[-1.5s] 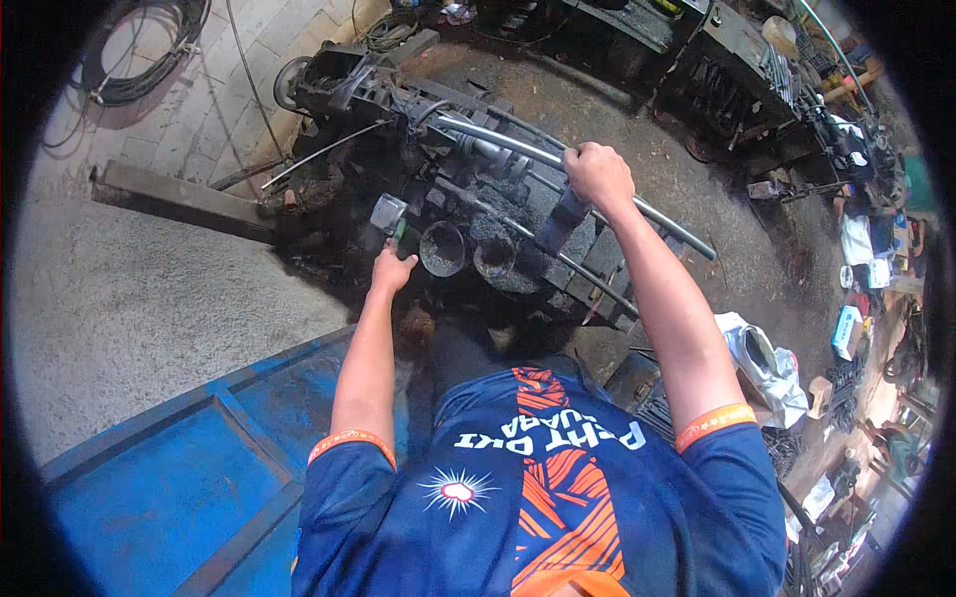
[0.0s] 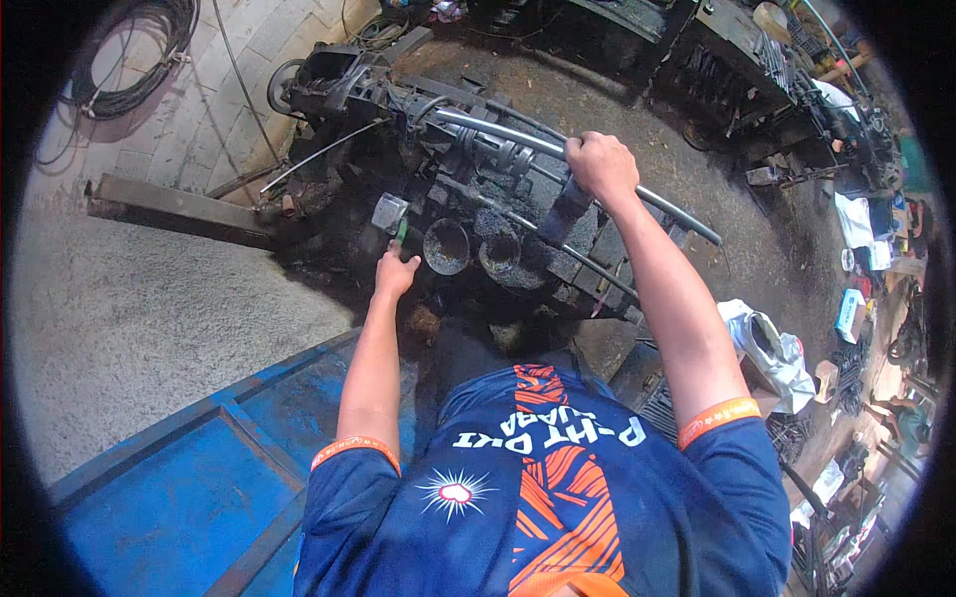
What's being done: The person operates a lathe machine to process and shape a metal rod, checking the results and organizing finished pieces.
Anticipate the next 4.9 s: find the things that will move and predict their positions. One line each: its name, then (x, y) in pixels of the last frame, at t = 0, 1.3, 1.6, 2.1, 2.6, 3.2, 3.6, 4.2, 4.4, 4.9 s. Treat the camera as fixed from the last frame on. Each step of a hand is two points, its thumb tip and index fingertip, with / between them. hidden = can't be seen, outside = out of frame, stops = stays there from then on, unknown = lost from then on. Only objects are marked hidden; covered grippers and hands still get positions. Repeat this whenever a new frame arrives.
long steel handle bar: (586, 161) (579, 157) (581, 158) (576, 157) (576, 155) (573, 149) (559, 149) stops
long thin metal rod: (320, 152) (320, 152) (320, 152) (320, 152) (320, 152) (320, 152) (320, 152) (342, 129) (338, 117) (344, 109)
left hand: (418, 259)/(393, 240) (411, 250)/(402, 246) (398, 241)/(396, 244) (399, 246)/(396, 249) (403, 257)/(401, 258) (409, 270)/(404, 266) (339, 179)/(336, 176) (292, 116)/(290, 104) (292, 71)/(292, 64) (321, 62)/(322, 53)
right hand: (576, 141)/(585, 148) (570, 144)/(580, 147) (572, 143)/(581, 148) (571, 142)/(584, 150) (577, 144)/(587, 151) (569, 132)/(586, 141) (413, 164)/(413, 133) (332, 106)/(337, 107) (328, 103)/(328, 109) (328, 108)/(340, 105)

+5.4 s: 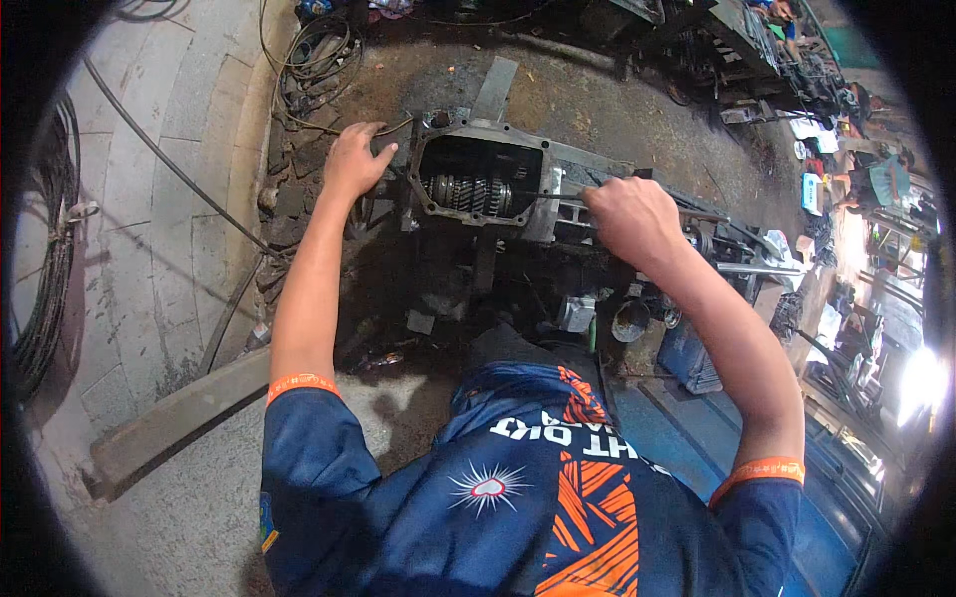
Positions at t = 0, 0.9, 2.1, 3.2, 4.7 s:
long steel handle bar: (759, 269) (759, 269) (759, 269) (741, 249) (747, 250)
green switch lever: (593, 333) (593, 333) hidden (574, 331) (619, 337)
long thin metal rod: (612, 199) (619, 199) (638, 334) (644, 347) (644, 347)
metal pulley wheel: (363, 176) (366, 180) (351, 195) stops
left hand: (394, 145)/(378, 123) (395, 152)/(380, 133) (610, 285)/(613, 272) (558, 334)/(555, 334) (616, 333)/(584, 332)
right hand: (605, 209)/(608, 216) (614, 204)/(608, 189) (628, 321)/(623, 309) (753, 241)/(749, 230) (752, 243)/(743, 238)

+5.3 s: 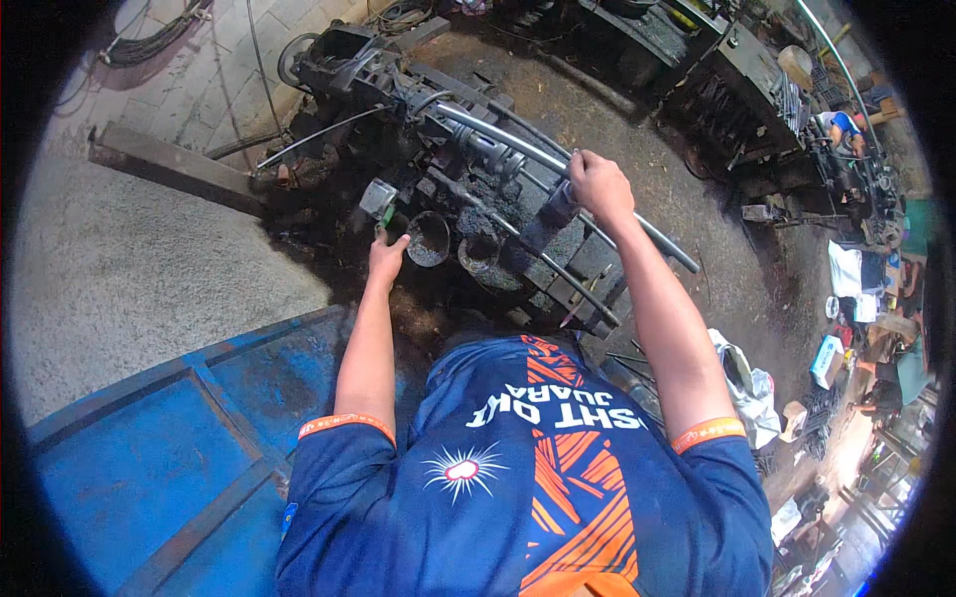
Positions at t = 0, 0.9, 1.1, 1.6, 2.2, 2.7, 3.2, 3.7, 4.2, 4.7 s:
right hand: (576, 155)/(582, 165) (581, 166)/(585, 168) (585, 166)/(592, 164) (587, 170)/(596, 167) (590, 170)/(599, 173) unknown

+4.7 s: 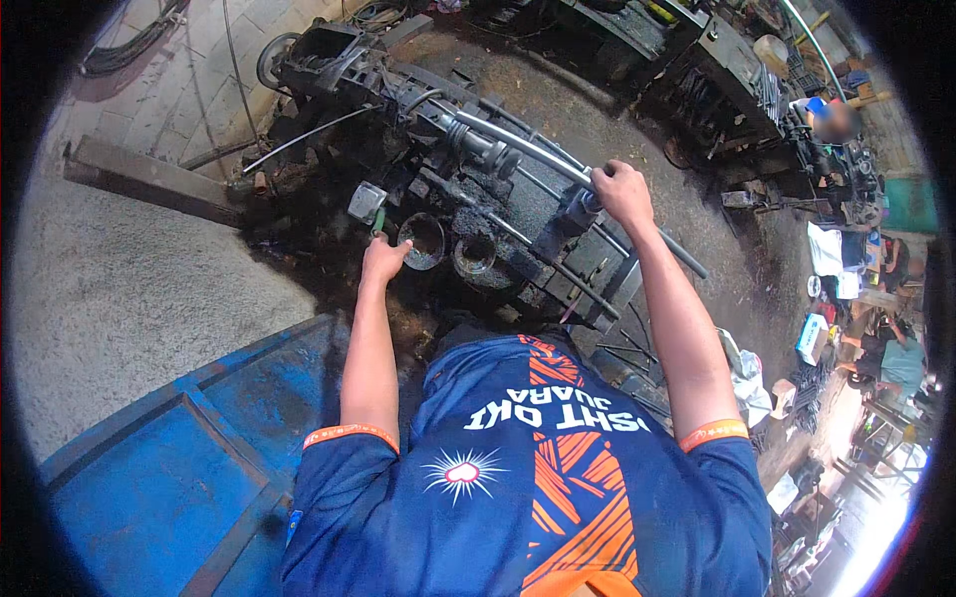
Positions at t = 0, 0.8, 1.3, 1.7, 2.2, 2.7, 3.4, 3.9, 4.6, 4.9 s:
long steel handle bar: (590, 181) (594, 184) (594, 186) (595, 186) (595, 189) (603, 195) (604, 197) (608, 209) (639, 233) (641, 233)
left hand: (412, 243)/(383, 237) (411, 242)/(381, 236) (411, 242)/(380, 235) (410, 241)/(386, 238) (409, 243)/(378, 234) (408, 242)/(380, 233) (366, 228)/(350, 230) (399, 235)/(389, 236) (551, 185)/(544, 178) (530, 255)/(515, 250)
right hand: (598, 173)/(604, 177) (604, 174)/(610, 178) (606, 177)/(611, 179) (606, 177)/(612, 180) (608, 178)/(614, 182) (585, 199)/(604, 197) (607, 214)/(602, 197) (648, 253)/(655, 230) (684, 272)/(686, 272) (678, 218)/(681, 217)

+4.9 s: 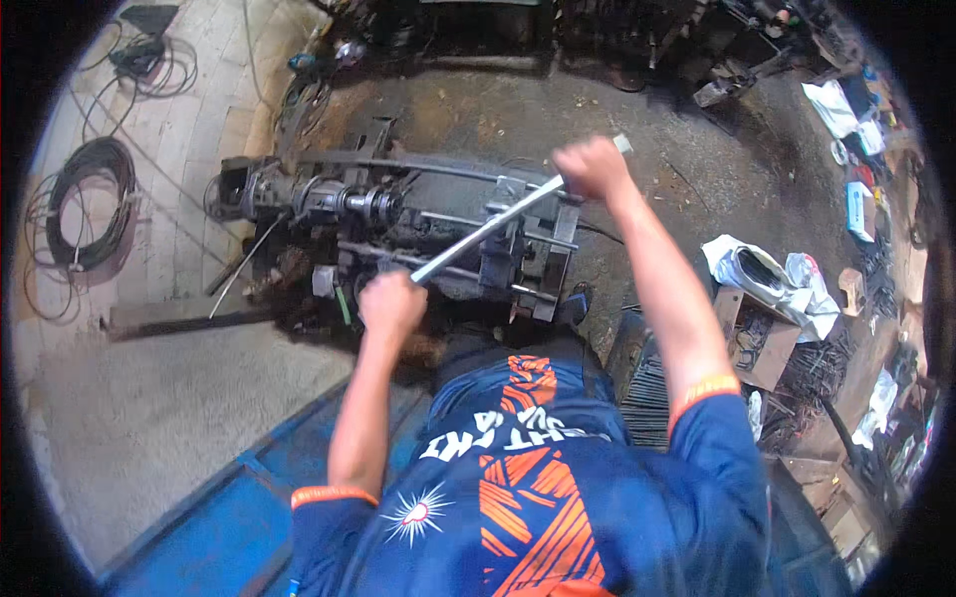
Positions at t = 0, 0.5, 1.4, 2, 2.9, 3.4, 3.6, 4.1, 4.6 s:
long steel handle bar: (505, 216) (483, 224) (521, 225) (504, 201) (485, 235) stops
short steel rod: (460, 221) (460, 221) (461, 218) (447, 220) (305, 262) (265, 251) (254, 252) (237, 248) (304, 213)
left hand: (416, 288)/(405, 289) (476, 251)/(476, 251) (475, 218)/(477, 222) (458, 221)/(460, 219) (281, 280)/(292, 268) (196, 361)/(193, 277) (195, 370)/(184, 280) (211, 273)/(216, 254) (250, 245)/(261, 222)
right hand: (566, 167)/(567, 166) (403, 215)/(425, 214) (504, 265)/(529, 205) (535, 226)/(516, 200) (317, 264)/(323, 248) (294, 213)/(295, 222) (280, 215)/(283, 218) (254, 236)/(253, 221) (537, 171)/(455, 135)

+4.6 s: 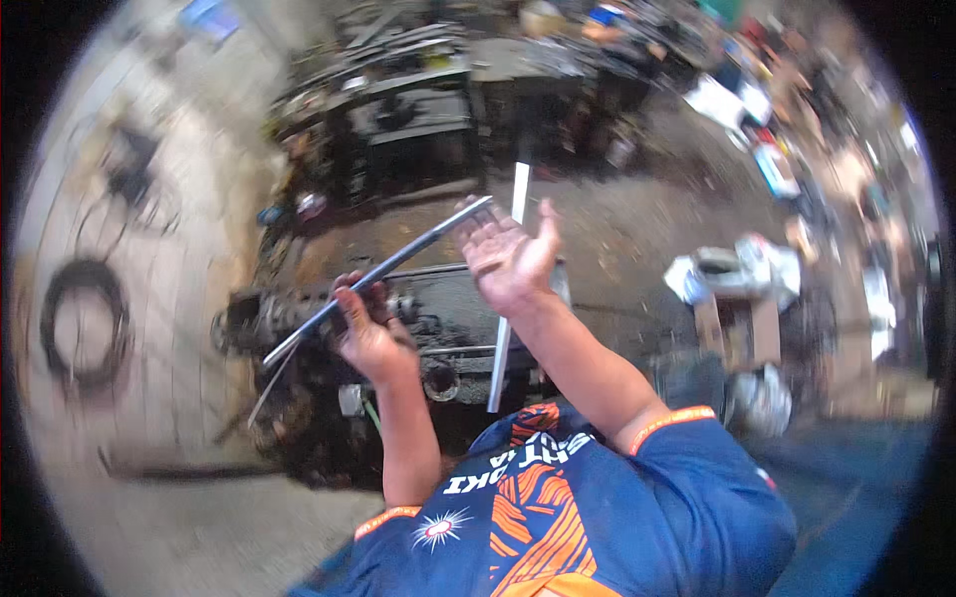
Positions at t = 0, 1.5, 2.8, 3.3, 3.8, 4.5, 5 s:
short steel rod: (376, 275) (671, 421) hidden hidden hidden hidden hidden
left hand: (338, 294)/(342, 280) (685, 415)/(684, 406) (689, 422)/(690, 411) (688, 417)/(690, 408) (688, 433)/(686, 425) stops
right hand: (546, 200)/(484, 198) (681, 424)/(690, 429) (685, 425)/(696, 430) (685, 425)/(696, 432) (687, 434)/(692, 436) (679, 434)/(684, 437) (678, 435)/(687, 439)

